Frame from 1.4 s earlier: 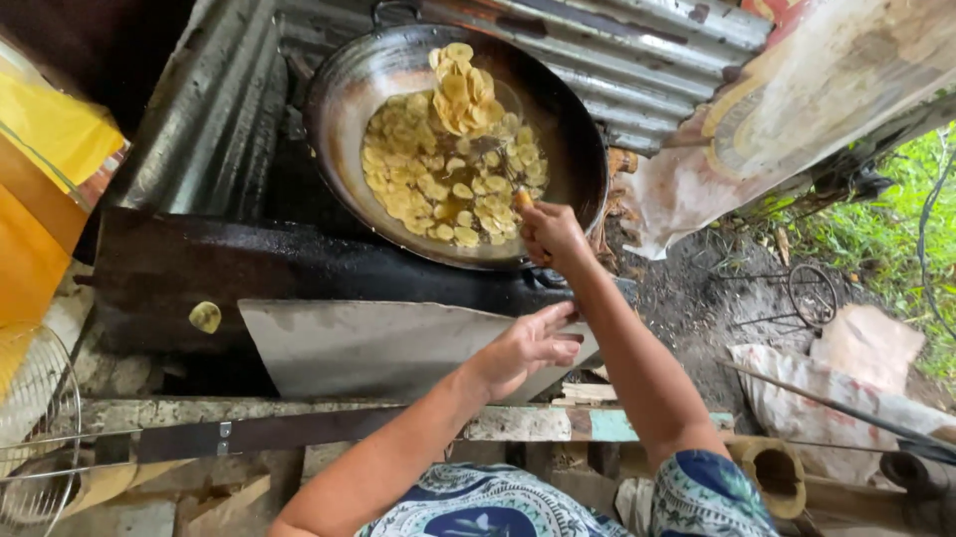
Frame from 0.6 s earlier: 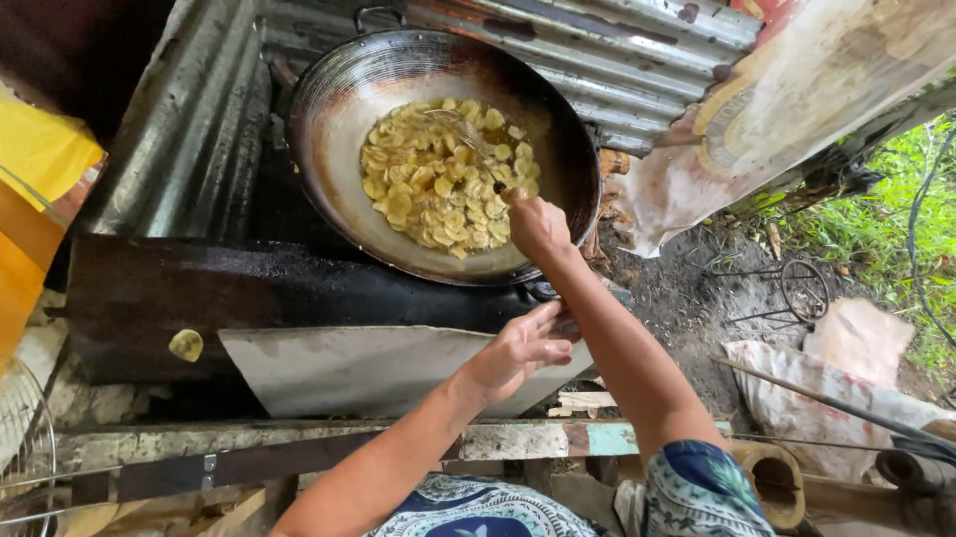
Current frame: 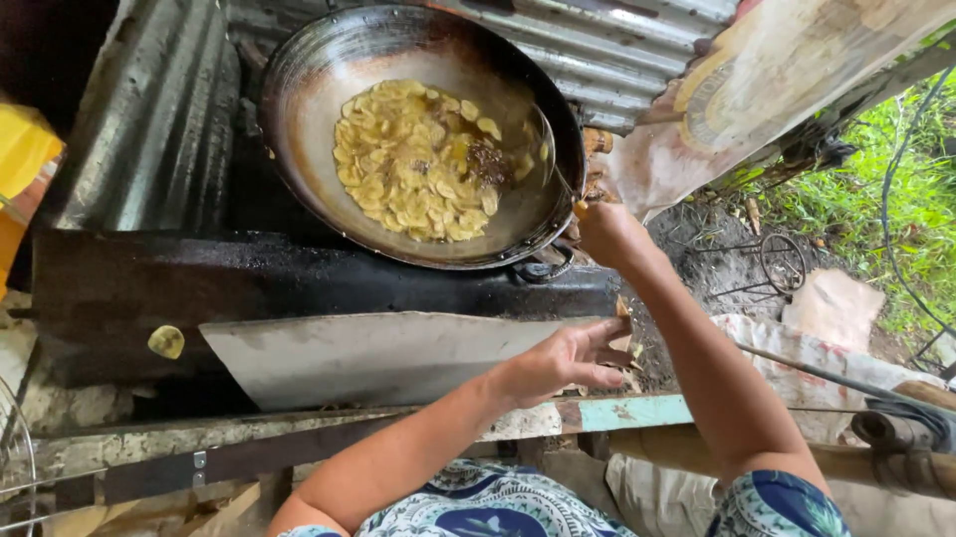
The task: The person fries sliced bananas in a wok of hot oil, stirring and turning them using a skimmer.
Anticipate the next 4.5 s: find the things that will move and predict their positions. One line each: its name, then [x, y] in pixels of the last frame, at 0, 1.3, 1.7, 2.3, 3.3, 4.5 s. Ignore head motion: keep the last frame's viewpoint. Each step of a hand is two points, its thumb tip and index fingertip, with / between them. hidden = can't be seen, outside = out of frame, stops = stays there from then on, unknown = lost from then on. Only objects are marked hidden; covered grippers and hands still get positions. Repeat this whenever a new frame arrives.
wire skimmer with wooden handle: [550, 167] [465, 121] [477, 128] [490, 149] [460, 168] [503, 204]
batch of yellow banana slices: [421, 161] [430, 143] [421, 142] [427, 154] stops
left hand: [617, 382]/[635, 321] [563, 344]/[575, 299] [577, 328]/[592, 290] [582, 338]/[595, 292] [564, 339]/[576, 288] [613, 399]/[642, 361]
right hand: [581, 215]/[586, 224] [516, 195]/[504, 207] [521, 178]/[508, 167] [534, 202]/[529, 196] [513, 216]/[507, 207] [566, 254]/[566, 245]

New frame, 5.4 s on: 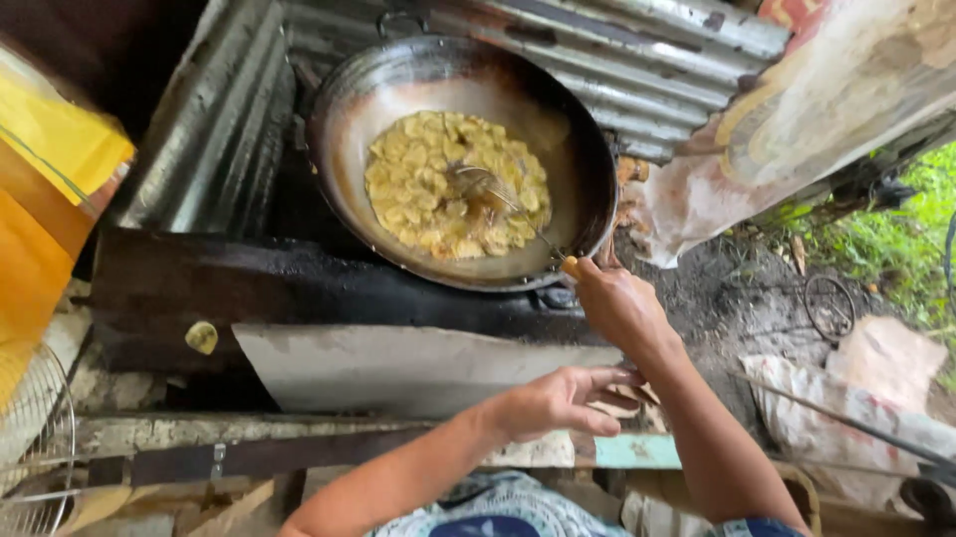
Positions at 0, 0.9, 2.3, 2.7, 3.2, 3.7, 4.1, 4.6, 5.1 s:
wire skimmer with wooden handle: [517, 215] [504, 165] [537, 192] [546, 202] [502, 198] [481, 122] [472, 169] [503, 187] [510, 225]
left hand: [615, 432]/[650, 387] [576, 369]/[588, 314] [606, 396]/[622, 348] [611, 428]/[632, 376] [594, 411]/[608, 346] [545, 321]/[560, 273] [568, 350]/[586, 301] [609, 380]/[621, 318] [617, 406]/[632, 335]
right hand: [582, 277]/[582, 268] [544, 213]/[533, 199] [574, 249]/[572, 244] [587, 263]/[585, 254] [548, 244]/[541, 235] [520, 183]/[518, 178] [535, 201]/[520, 190] [566, 223]/[552, 215] [581, 259]/[566, 250]

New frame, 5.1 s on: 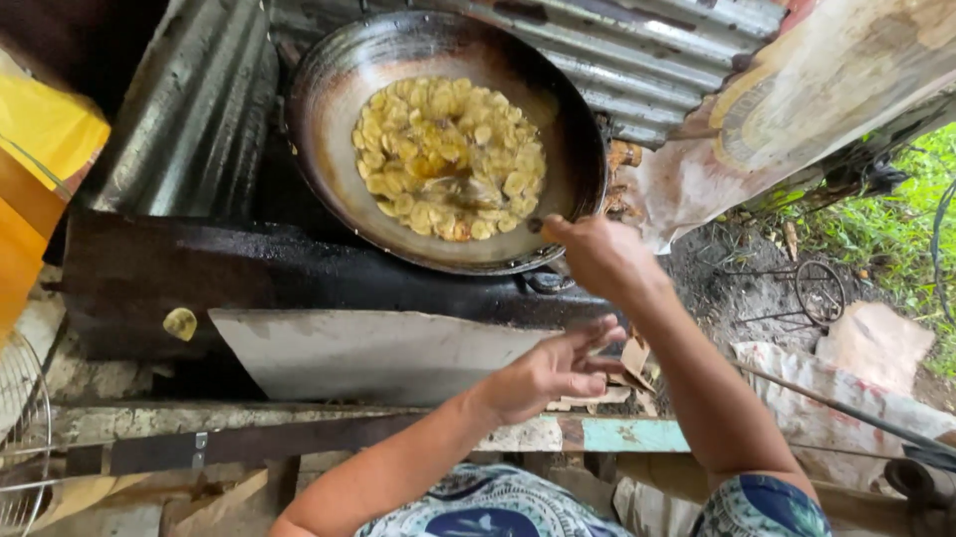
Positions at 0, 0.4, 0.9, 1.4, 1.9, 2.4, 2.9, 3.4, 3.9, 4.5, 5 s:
wire skimmer with wooden handle: [496, 206] [544, 197] [485, 141] [462, 142] [504, 154] [519, 150] [486, 207] [464, 161] [469, 126] [550, 210] [533, 178]
left hand: [600, 386]/[618, 315] [609, 394]/[625, 327] [577, 349]/[601, 297] [561, 349]/[585, 309] [585, 364]/[607, 319] [594, 373]/[611, 325] [591, 396]/[619, 354] [565, 372]/[593, 322] [535, 296]/[544, 254] [625, 409]/[652, 340] [595, 373]/[613, 315]
right hand: [568, 240]/[554, 231] [605, 227]/[589, 222] [551, 191]/[521, 173] [525, 192]/[501, 168] [552, 204]/[537, 194] [575, 203]/[555, 187] [543, 246]/[534, 227] [520, 225]/[508, 198] [514, 167]/[493, 145] [649, 234]/[610, 230] [592, 203]/[579, 199]

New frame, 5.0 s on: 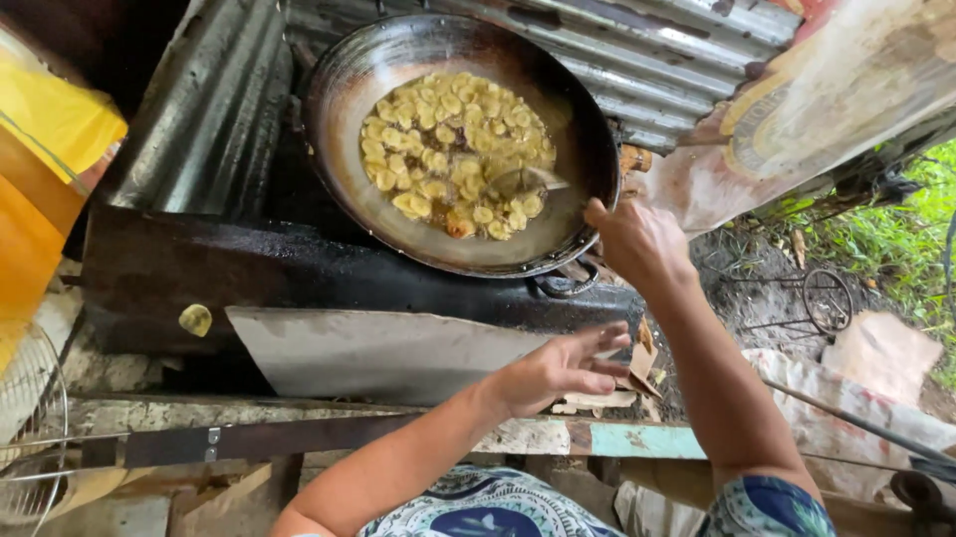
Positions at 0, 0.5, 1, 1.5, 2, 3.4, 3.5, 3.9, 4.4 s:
wire skimmer with wooden handle: [547, 188] [480, 150] [475, 155] [488, 202] [508, 217] [536, 145] [510, 146] [475, 142] [521, 186]
batch of yellow banana slices: [456, 154] [456, 167] [454, 163] [457, 168] [464, 161] [455, 166] [457, 163] [455, 170] [468, 173]
left hand: [608, 385]/[625, 326] [575, 359]/[592, 311] [570, 359]/[589, 313] [594, 422]/[628, 383] [606, 433]/[633, 390] [585, 348]/[609, 309] [573, 346]/[595, 308] [557, 335]/[575, 290] [614, 393]/[645, 341]
right hand: [606, 214]/[592, 210] [540, 196]/[519, 189] [533, 200]/[513, 179] [544, 260]/[531, 232] [563, 265]/[556, 241] [560, 203]/[557, 185] [542, 206]/[535, 183] [524, 194]/[500, 176] [583, 232]/[565, 212]

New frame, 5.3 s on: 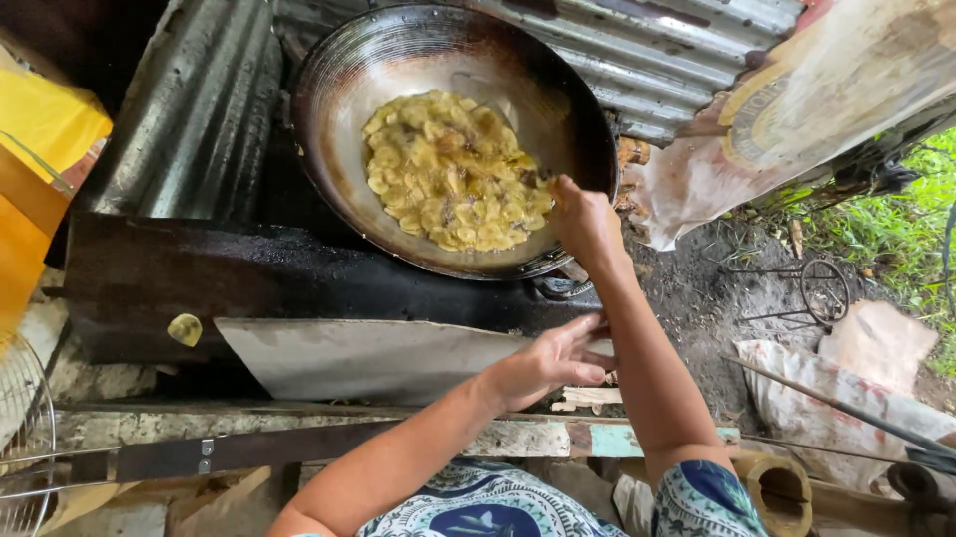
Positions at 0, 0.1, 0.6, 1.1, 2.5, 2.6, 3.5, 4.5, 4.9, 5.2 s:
wire skimmer with wooden handle: [526, 157] [528, 135] [500, 136] [513, 170] [469, 118] [467, 133] [508, 176] [510, 228] [506, 234] [478, 211]
batch of yellow banana slices: [454, 170] [451, 167] [447, 151] [452, 160] stops
left hand: [599, 376]/[619, 320] [594, 355]/[608, 297] [583, 338]/[601, 290] [605, 393]/[639, 353] [552, 343]/[572, 298] [549, 331]/[569, 288] [585, 400]/[616, 364] [594, 460]/[636, 412] [596, 446]/[635, 385] [586, 426]/[622, 371]
right hand: [557, 202]/[554, 183] [558, 192]/[551, 177] [543, 192]/[526, 172] [572, 237]/[566, 206] [512, 191]/[507, 164] [514, 189]/[498, 166] [549, 245]/[544, 215] [576, 291]/[564, 263] [573, 285]/[552, 254] [548, 271]/[533, 239]

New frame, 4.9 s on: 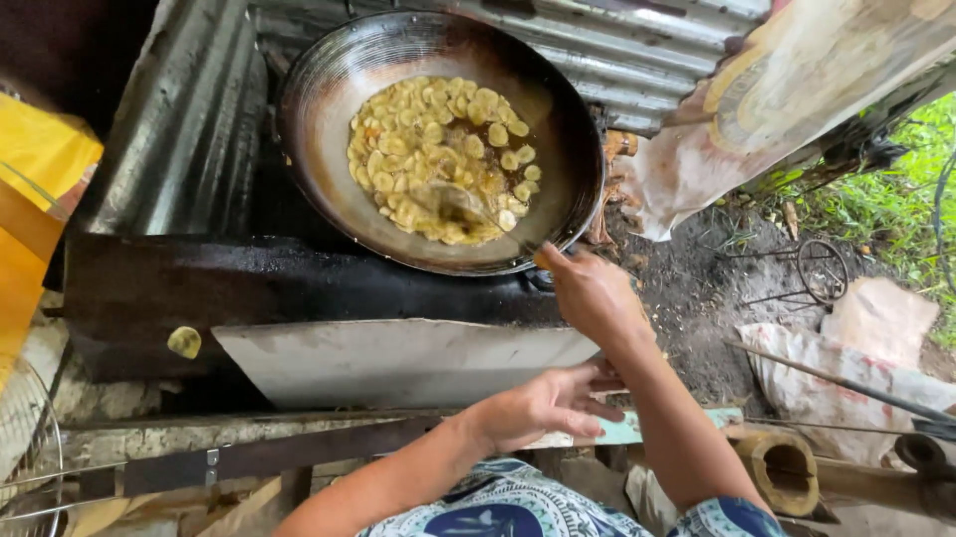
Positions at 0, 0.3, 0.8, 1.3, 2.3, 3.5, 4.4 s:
wire skimmer with wooden handle: [496, 227] [467, 206] [491, 129] [445, 120] [502, 170] [477, 200] [467, 142]
left hand: [592, 427]/[630, 367] [582, 408]/[616, 354] [552, 310]/[565, 268] [537, 303]/[548, 254] [600, 399]/[626, 348] [591, 400]/[609, 346] [548, 318]/[569, 274]
right hand: [564, 273]/[542, 244] [540, 262]/[523, 231] [531, 178]/[517, 160] [492, 169]/[484, 158] [552, 233]/[552, 225] [532, 242]/[523, 221] [509, 183]/[498, 166]

